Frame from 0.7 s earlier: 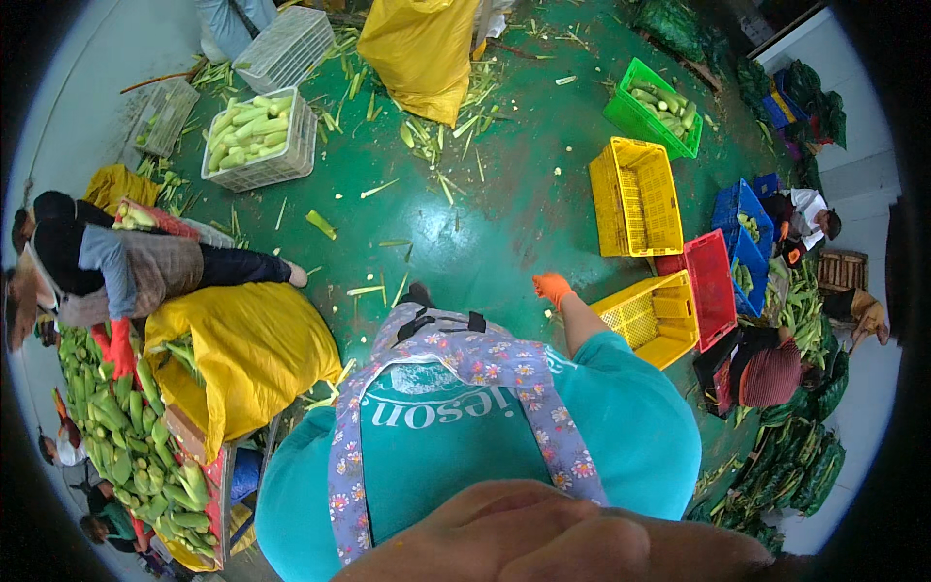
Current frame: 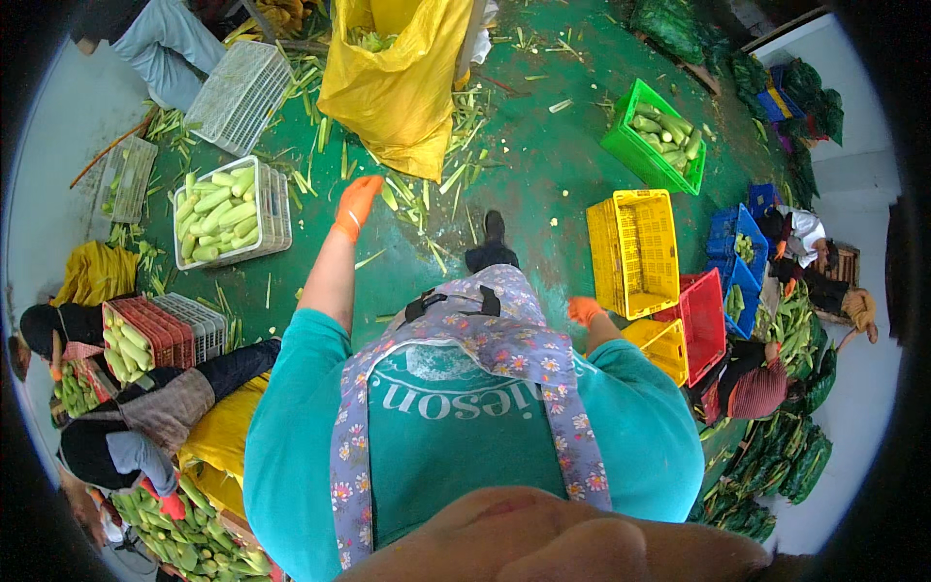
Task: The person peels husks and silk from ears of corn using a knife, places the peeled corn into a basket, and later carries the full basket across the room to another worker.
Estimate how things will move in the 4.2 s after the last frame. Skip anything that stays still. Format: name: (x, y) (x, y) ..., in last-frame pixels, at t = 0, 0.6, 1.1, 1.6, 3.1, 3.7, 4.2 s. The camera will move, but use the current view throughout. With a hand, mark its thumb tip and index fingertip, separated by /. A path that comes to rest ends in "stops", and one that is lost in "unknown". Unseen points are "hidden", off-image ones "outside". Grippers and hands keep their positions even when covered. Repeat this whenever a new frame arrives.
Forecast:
long dark metal tool: (500, 86) (499, 86) (493, 86) (537, 103) (276, 303) (273, 232) (250, 215)
left hand: (372, 185)/(374, 188) (429, 422)/(433, 431) (506, 430)/(513, 439) (501, 403)/(507, 406) (356, 540)/(362, 540) (435, 490)/(437, 486) (360, 485)/(369, 479)
right hand: (568, 298)/(569, 306) (514, 105)/(524, 103) (510, 108)/(516, 114) (550, 154)/(552, 159) (286, 283)/(294, 268) (283, 213)/(291, 202) (255, 189)/(259, 173)

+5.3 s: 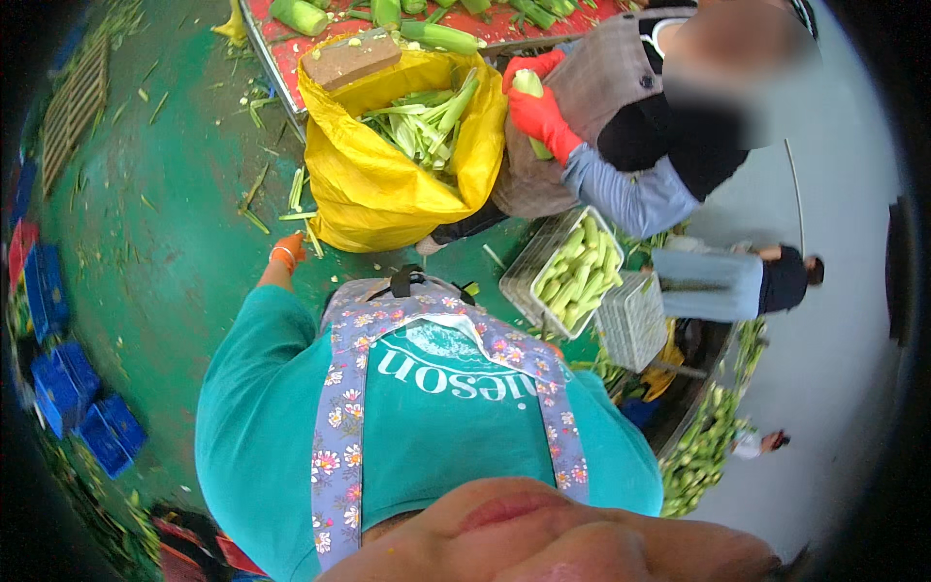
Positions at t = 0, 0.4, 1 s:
long dark metal tool: (518, 331) (489, 327) (494, 342)
left hand: (302, 233)/(303, 244) (258, 280)/(258, 292) (174, 420)/(170, 424)
right hand: (527, 345)/(536, 343) (494, 337)/(506, 329) (479, 367)/(483, 362)

